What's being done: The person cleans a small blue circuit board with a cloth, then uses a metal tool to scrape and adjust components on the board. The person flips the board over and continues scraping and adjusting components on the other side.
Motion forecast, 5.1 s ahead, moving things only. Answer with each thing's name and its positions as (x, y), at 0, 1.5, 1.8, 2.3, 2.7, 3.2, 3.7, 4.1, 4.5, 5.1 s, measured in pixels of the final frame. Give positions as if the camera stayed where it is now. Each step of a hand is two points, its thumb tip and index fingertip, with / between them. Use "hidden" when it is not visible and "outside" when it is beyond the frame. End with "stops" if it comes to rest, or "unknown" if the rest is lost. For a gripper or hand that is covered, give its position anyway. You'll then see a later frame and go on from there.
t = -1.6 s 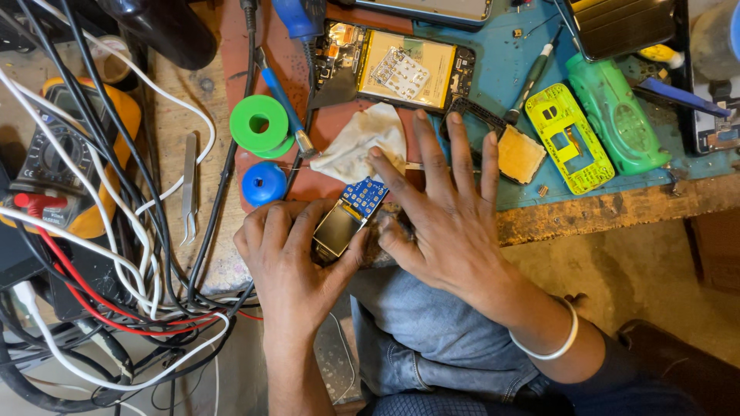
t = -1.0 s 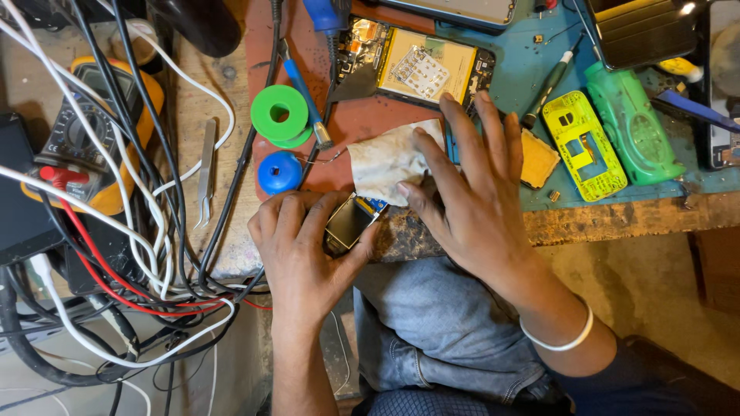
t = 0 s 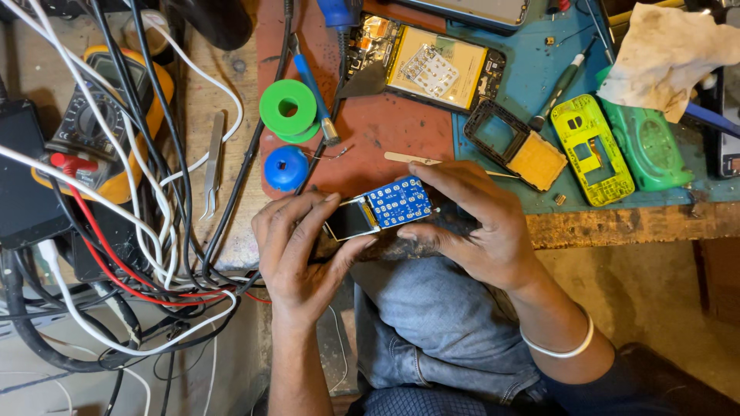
small blue circuit board with screen: (379, 209) (383, 208) (383, 209) (381, 209) (382, 212) (376, 223) (376, 222) (329, 193) (349, 204) (356, 212)
left hand: (371, 240)/(331, 197) (375, 238)/(339, 196) (374, 241)/(337, 196) (373, 241)/(337, 196) (373, 243)/(336, 198) (381, 251)/(352, 205) (376, 247)/(349, 203) (345, 217)/(303, 190) (355, 223)/(320, 195) (359, 231)/(328, 201)
right hand: (405, 237)/(416, 163) (410, 231)/(423, 169) (410, 233)/(422, 170) (409, 233)/(419, 170) (408, 235)/(418, 173) (402, 245)/(411, 184) (402, 243)/(411, 184) (410, 233)/(431, 164) (454, 186)/(472, 158) (461, 193)/(462, 162)

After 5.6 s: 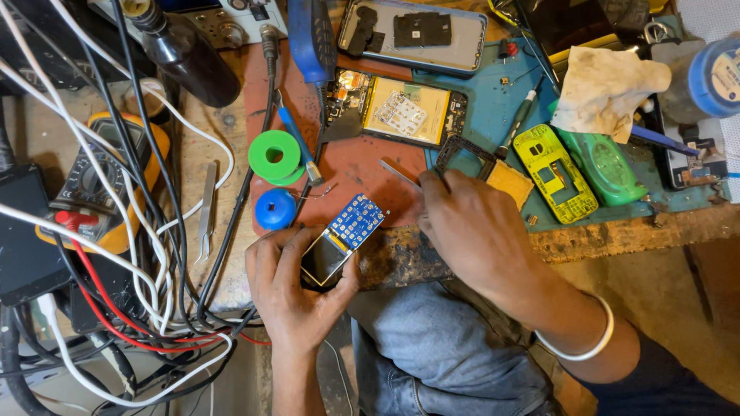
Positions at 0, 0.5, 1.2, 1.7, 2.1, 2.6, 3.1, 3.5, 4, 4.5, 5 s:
straight metal tweezers: (417, 186) (481, 221) (447, 267) (495, 235) (511, 254) (494, 239) (478, 258) (442, 260) (434, 261) (444, 255) (445, 248)
left hand: (349, 257)/(316, 230) (351, 256)/(318, 231) (356, 254)/(324, 229) (356, 255)/(326, 229) (357, 256)/(328, 228) (347, 257)/(317, 236) (356, 253)/(323, 230) (361, 251)/(326, 227) (364, 253)/(330, 225) stops
right hand: (425, 221)/(431, 180) (478, 232)/(484, 217) (454, 281)/(439, 262) (477, 236)/(489, 222) (488, 250)/(494, 237) (485, 248)/(496, 230) (469, 260)/(480, 244) (432, 264)/(438, 250) (432, 273)/(436, 256) (436, 266)/(445, 253) (438, 259)/(447, 246)

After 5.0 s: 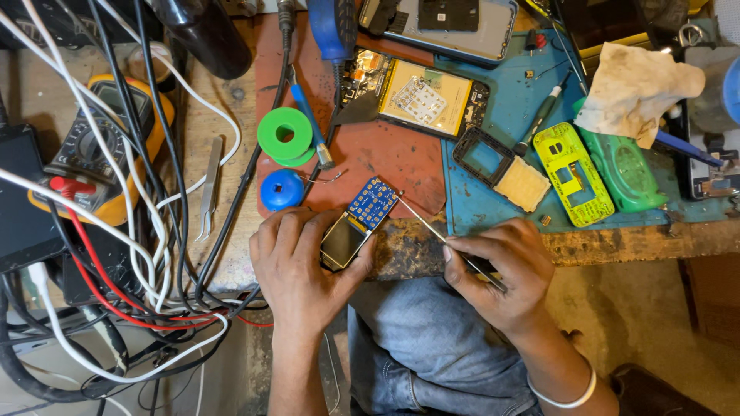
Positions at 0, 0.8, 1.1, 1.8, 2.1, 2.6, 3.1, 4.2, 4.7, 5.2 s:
straight metal tweezers: (451, 244) (493, 233) (521, 241) (469, 237) (468, 207) (468, 211) (472, 202) (468, 214) stops
right hand: (443, 255)/(453, 242) (490, 250)/(504, 234) (502, 235)/(509, 221) (419, 219)/(419, 201) (412, 212)/(423, 201) (409, 214)/(422, 204) (412, 205)/(427, 196) (407, 211)/(425, 201) stops

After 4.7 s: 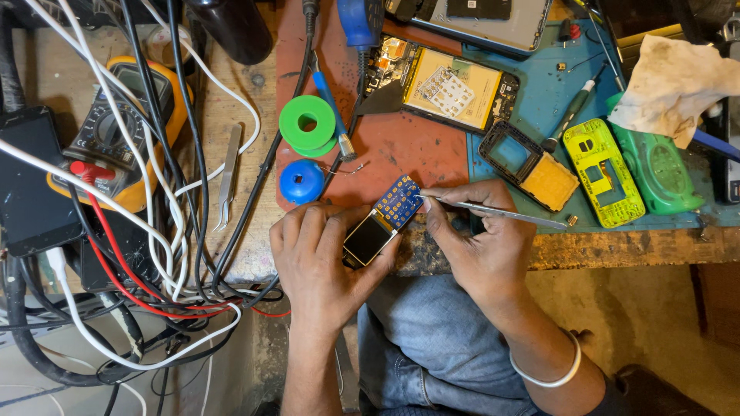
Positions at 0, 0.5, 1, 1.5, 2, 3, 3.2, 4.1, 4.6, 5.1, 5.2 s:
straight metal tweezers: (493, 210) (487, 212) (492, 208) (511, 207) (500, 212) (502, 209) (490, 221) (495, 211) (501, 199) (509, 190) (503, 190)
right hand: (428, 204)/(450, 196) (425, 205)/(444, 197) (427, 203)/(445, 196) (444, 198)/(464, 192) (438, 204)/(453, 196) (436, 204)/(455, 196) (434, 206)/(451, 201) (435, 200)/(453, 192) (439, 193)/(455, 185) stops

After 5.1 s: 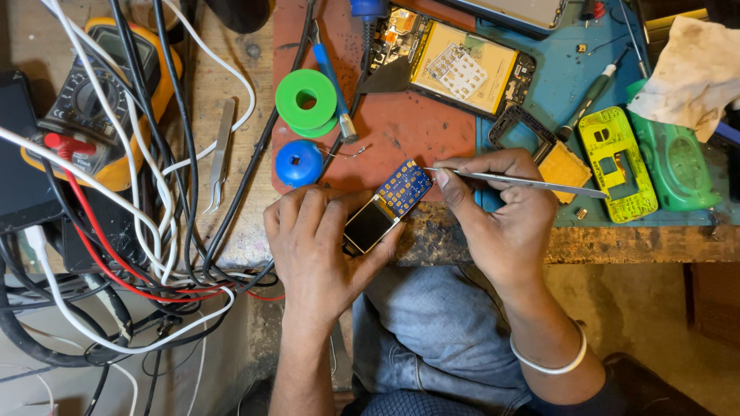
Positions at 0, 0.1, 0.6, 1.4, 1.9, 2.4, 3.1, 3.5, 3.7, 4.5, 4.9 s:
straight metal tweezers: (516, 181) (510, 181) (502, 185) (546, 176) (468, 245) (459, 244) (462, 242) (458, 246) stops
right hand: (444, 176)/(466, 168) (439, 177)/(461, 169) (436, 179)/(453, 171) (471, 165)/(492, 158) (429, 222)/(431, 201) (427, 227)/(432, 212) (427, 229)/(432, 214) (422, 232)/(429, 216) (420, 233)/(429, 217) (425, 233)/(425, 213) (423, 235)/(424, 213)

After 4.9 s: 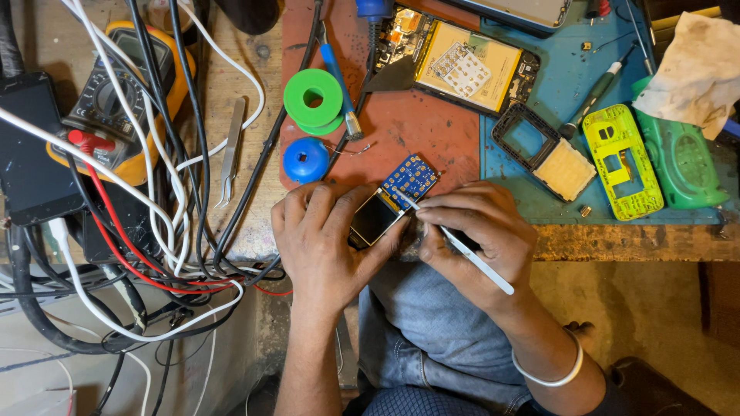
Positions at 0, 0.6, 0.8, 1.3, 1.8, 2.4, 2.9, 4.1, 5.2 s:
straight metal tweezers: (456, 242) (465, 236) (467, 235) (466, 233) (458, 241) (470, 227) (466, 226) (496, 239) (508, 259)
right hand: (425, 231)/(426, 208) (438, 220)/(442, 201) (439, 222)/(444, 203) (438, 221)/(440, 202) (431, 234)/(435, 210) (440, 212)/(445, 192) (438, 218)/(442, 196) (456, 208)/(469, 188) (479, 217)/(487, 219)

